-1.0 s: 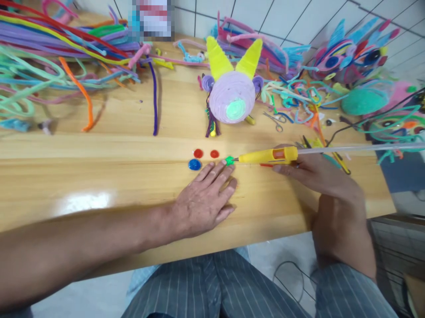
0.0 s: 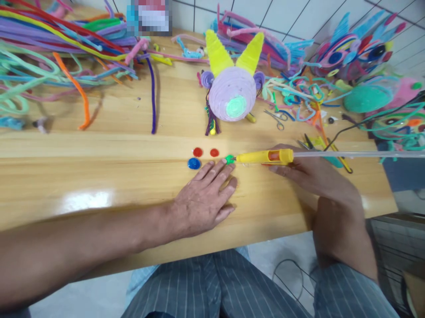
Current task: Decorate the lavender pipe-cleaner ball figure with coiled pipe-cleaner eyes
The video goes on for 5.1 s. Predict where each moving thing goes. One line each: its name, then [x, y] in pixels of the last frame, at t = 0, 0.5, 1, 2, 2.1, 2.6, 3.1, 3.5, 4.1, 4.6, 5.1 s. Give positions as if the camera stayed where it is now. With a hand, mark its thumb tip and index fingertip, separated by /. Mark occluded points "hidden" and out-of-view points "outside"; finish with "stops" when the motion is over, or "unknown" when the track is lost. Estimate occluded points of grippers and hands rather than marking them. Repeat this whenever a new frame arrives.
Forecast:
yellow hot glue gun: [267, 157] [268, 157] [267, 157] outside outside [388, 151] [384, 153] stops
red pipe-cleaner coil: [214, 152] [214, 152] [214, 152] [214, 152] [214, 152] [214, 152] [214, 152] [214, 152] [215, 154] [231, 159] [230, 160]
right hand: [268, 166]/[269, 166] [268, 166]/[270, 167] [268, 166]/[270, 167] [418, 143]/[411, 139] [409, 144]/[411, 148] [371, 165]/[378, 171] [228, 149]/[223, 146] [221, 149]/[220, 152] [220, 151]/[219, 152] [232, 157]/[234, 158] [229, 159]/[233, 159]

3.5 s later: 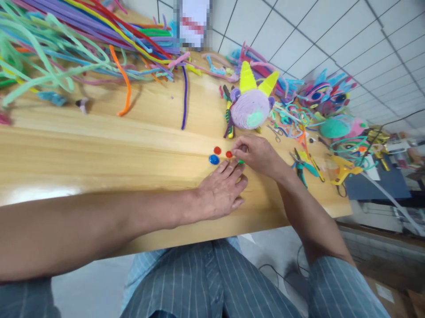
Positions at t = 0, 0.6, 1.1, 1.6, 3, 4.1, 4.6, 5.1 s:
red pipe-cleaner coil: [229, 154] [231, 154] [243, 160] [242, 160] [242, 157] [246, 162] [250, 159] [250, 160]
left hand: [242, 199]/[243, 179] [241, 198]/[241, 179] [241, 199]/[242, 179] [241, 198]/[242, 179] [212, 166]/[218, 150] [249, 172]/[241, 169] [256, 164]/[245, 162] [256, 167]/[248, 162]
right hand: [235, 151]/[234, 153] [235, 152]/[234, 153] [244, 158]/[245, 159] [242, 159]/[244, 160] [243, 161]/[239, 156] [241, 165]/[238, 160] [251, 159]/[246, 157] [250, 160]/[244, 158]

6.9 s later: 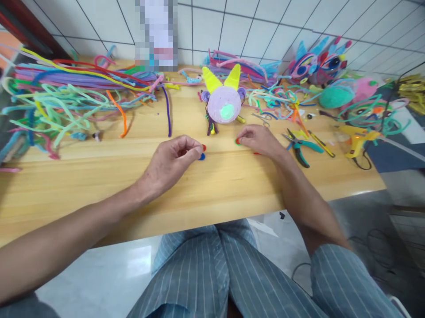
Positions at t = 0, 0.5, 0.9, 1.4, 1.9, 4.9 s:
yellow hot glue gun: [358, 138] [358, 138] [358, 138] [358, 138] [358, 138] [243, 152]
red pipe-cleaner coil: [204, 148] [204, 148] [205, 152] [210, 154] [219, 164] [219, 164]
blue pipe-cleaner coil: [202, 156] [202, 156] [201, 157] [199, 158] [209, 159] [213, 160]
left hand: [201, 149]/[199, 154] [191, 161]/[192, 159] [196, 160]/[199, 156] [196, 161]/[199, 153] [211, 163]/[214, 154] [212, 186]/[215, 166]
right hand: [240, 141]/[239, 140] [207, 149]/[203, 148] [208, 150]/[209, 150] [214, 154]/[212, 153] [298, 156]/[297, 156] [242, 161]/[245, 163]

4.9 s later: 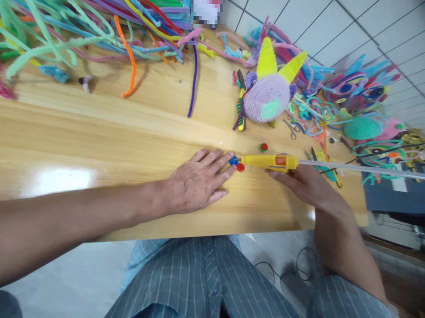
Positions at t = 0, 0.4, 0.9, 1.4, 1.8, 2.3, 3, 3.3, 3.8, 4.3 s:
yellow hot glue gun: [271, 162] [271, 162] [271, 162] [271, 161] [271, 162] [271, 163] [274, 161] [295, 162] [413, 181] [399, 183]
left hand: [225, 190]/[233, 167] [225, 190]/[233, 168] [225, 190]/[233, 167] [224, 189]/[233, 168] [225, 190]/[233, 167] [225, 190]/[233, 168] [225, 190]/[234, 168] [223, 189]/[232, 168] [222, 185]/[236, 168] [224, 185]/[246, 168]
right hand: [269, 172]/[266, 173] [268, 173]/[267, 174] [267, 172]/[268, 175] [266, 172]/[268, 175] [267, 172]/[271, 176] [267, 173]/[272, 177] [269, 173]/[272, 175] [283, 176]/[281, 174] [384, 180]/[384, 181] unknown

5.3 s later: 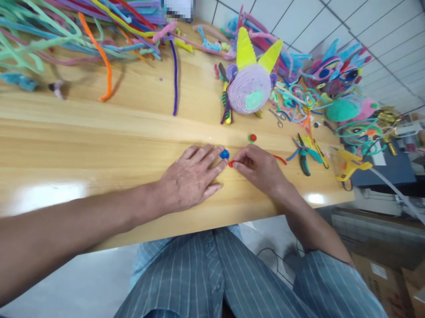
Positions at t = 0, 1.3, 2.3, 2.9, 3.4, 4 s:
red pipe-cleaner coil: [232, 163] [224, 154] [225, 154] [225, 154] [230, 154] [218, 159]
left hand: [219, 182]/[226, 161] [219, 182]/[226, 161] [219, 177]/[218, 168] [217, 172]/[217, 169] [225, 164]/[222, 155] [232, 163]/[216, 164]
right hand: [235, 162]/[236, 164] [228, 150]/[226, 152] [226, 156]/[224, 154] [225, 157]/[223, 150] [228, 157]/[226, 153] [231, 166]/[232, 151]

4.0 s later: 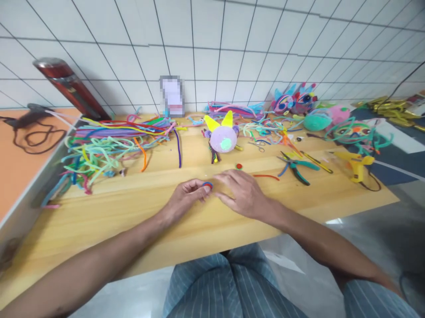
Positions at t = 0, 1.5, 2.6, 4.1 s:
red pipe-cleaner coil: [207, 188] [211, 179] stops
left hand: [214, 188]/[209, 192] [231, 149]/[214, 129] [225, 133]/[223, 134] [216, 114]/[211, 124]
right hand: [217, 191]/[213, 180] [239, 147]/[236, 138] [233, 130]/[238, 132] [231, 111]/[233, 120]

